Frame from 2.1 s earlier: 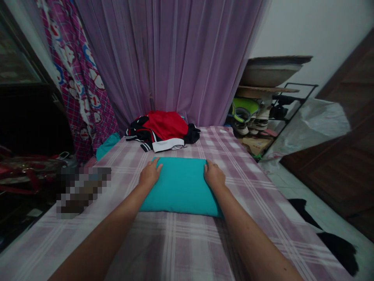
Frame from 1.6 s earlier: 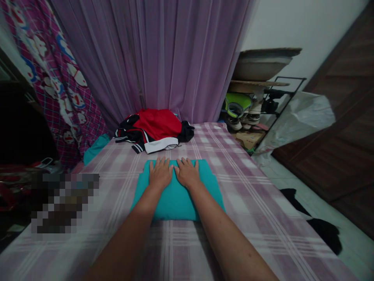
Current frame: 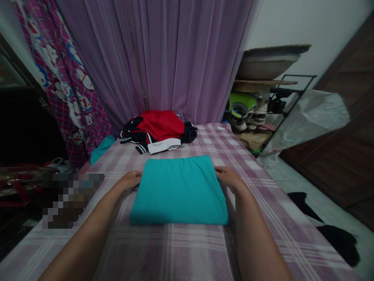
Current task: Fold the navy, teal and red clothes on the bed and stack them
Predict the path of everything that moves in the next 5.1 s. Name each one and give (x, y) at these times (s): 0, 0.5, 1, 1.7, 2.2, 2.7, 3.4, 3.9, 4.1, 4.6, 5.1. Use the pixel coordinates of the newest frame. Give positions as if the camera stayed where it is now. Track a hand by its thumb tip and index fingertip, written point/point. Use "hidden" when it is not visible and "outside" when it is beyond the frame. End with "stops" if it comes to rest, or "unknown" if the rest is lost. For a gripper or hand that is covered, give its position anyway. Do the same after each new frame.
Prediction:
folded teal garment: (179, 190) (179, 190) (179, 190) (186, 187) stops
left hand: (150, 181)/(148, 179) (148, 180)/(146, 179) (151, 178)/(147, 184) (156, 174)/(152, 165) (178, 165)/(174, 157) (175, 169)/(172, 160) (176, 169)/(172, 160) (183, 186)/(179, 173) (183, 186)/(178, 173) (154, 181)/(149, 173) (152, 181)/(150, 167)
right hand: (206, 172)/(204, 174) (215, 175)/(214, 178) (213, 172)/(215, 185) (218, 175)/(218, 166) (186, 170)/(188, 160) unknown

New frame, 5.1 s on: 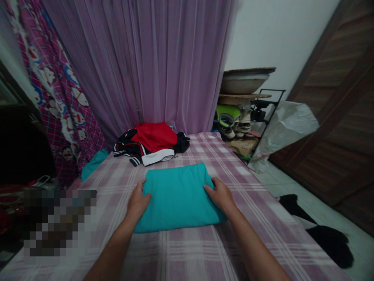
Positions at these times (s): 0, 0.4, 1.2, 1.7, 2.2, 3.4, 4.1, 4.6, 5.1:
folded teal garment: (178, 197) (200, 149) (211, 148) stops
red, navy and white zip jacket: (155, 139) (155, 139) (155, 139) (156, 138) (153, 143) (172, 187) (183, 192) (182, 189) (166, 198)
left hand: (147, 194)/(145, 180) (175, 147)/(175, 137) (186, 161)/(187, 159) (161, 155)/(158, 147) (152, 165)/(153, 163) (139, 205)/(143, 203) (151, 209)/(158, 182) (137, 185)/(145, 177) (85, 146)/(97, 142)
right hand: (206, 185)/(207, 181) (223, 141)/(226, 138) (205, 141)/(207, 136) (199, 166)/(197, 162) (199, 174)/(196, 168) (203, 233)/(199, 198) (229, 212)/(222, 197) (229, 197)/(225, 197) unknown

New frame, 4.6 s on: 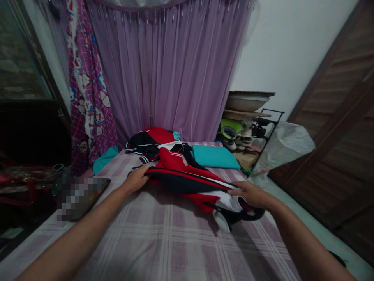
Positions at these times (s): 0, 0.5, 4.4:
red, navy and white zip jacket: (187, 183) (174, 189) (169, 166)
left hand: (149, 175)/(156, 171) (126, 136)/(131, 135) (123, 162)/(118, 165)

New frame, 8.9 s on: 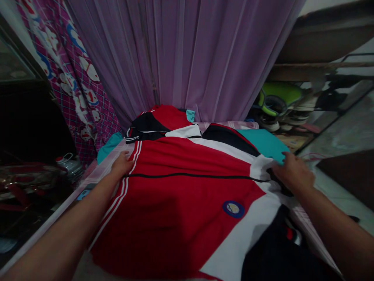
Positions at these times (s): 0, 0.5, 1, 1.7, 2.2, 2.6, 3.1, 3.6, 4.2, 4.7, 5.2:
red, navy and white zip jacket: (187, 191) (186, 186) (182, 179) (180, 180) (182, 182) (182, 181) (186, 179) (196, 183) (195, 184) (183, 197) (178, 198)
left hand: (134, 163)/(130, 154) (145, 147)/(143, 150) (132, 138)/(128, 133) (132, 188)/(134, 175) (111, 206)/(113, 195) (107, 206)/(115, 198) (108, 210)/(116, 200) (116, 204)/(119, 201) (115, 202)/(116, 199) (95, 217)/(96, 212) (108, 202)/(113, 193)
right hand: (275, 162)/(283, 154) (225, 138)/(232, 132) (225, 121)/(230, 113) (242, 203)/(238, 187) (277, 207)/(273, 206) (290, 204)/(286, 200) (250, 174)/(256, 170) (268, 178)/(270, 176) (272, 179)/(276, 180) (265, 189)/(268, 183) (188, 146)/(187, 145)

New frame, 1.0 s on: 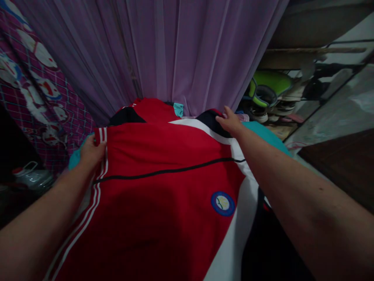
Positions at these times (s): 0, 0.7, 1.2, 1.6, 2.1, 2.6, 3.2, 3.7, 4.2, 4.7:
red, navy and white zip jacket: (172, 183) (170, 187) (172, 190) (171, 189) (176, 184) (188, 189) (187, 191) (173, 208) (167, 209) (160, 205)
left hand: (106, 140)/(100, 134) (107, 206)/(112, 187) (76, 237)/(81, 219) (69, 240)/(84, 223) (72, 242)/(86, 224) (84, 233)/(90, 225) (79, 233)/(84, 226) (50, 259)/(55, 247) (73, 232)/(83, 215) (80, 230)/(82, 226)
right hand: (217, 115)/(221, 105) (239, 207)/(233, 188) (277, 209)/(271, 206) (289, 204)/(283, 197) (245, 173)/(251, 167) (264, 175)/(265, 173) (268, 177)/(272, 177) (262, 189)/(264, 181) (176, 146)/(175, 144) (155, 132)/(159, 132)

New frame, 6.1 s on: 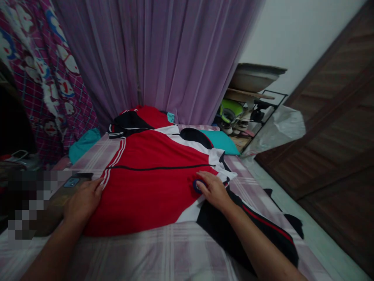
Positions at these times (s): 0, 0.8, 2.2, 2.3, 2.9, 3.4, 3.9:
left hand: (101, 183)/(101, 181) (147, 212)/(145, 196) (151, 227)/(157, 217) (150, 230)/(157, 219) (159, 239)/(162, 220) (170, 231)/(175, 221) (171, 233)/(175, 217)
right hand: (199, 182)/(196, 174) (270, 204)/(255, 192) (216, 187)/(214, 177) (227, 195)/(221, 184) (249, 210)/(235, 195) (240, 237)/(253, 245) (231, 196)/(230, 195)

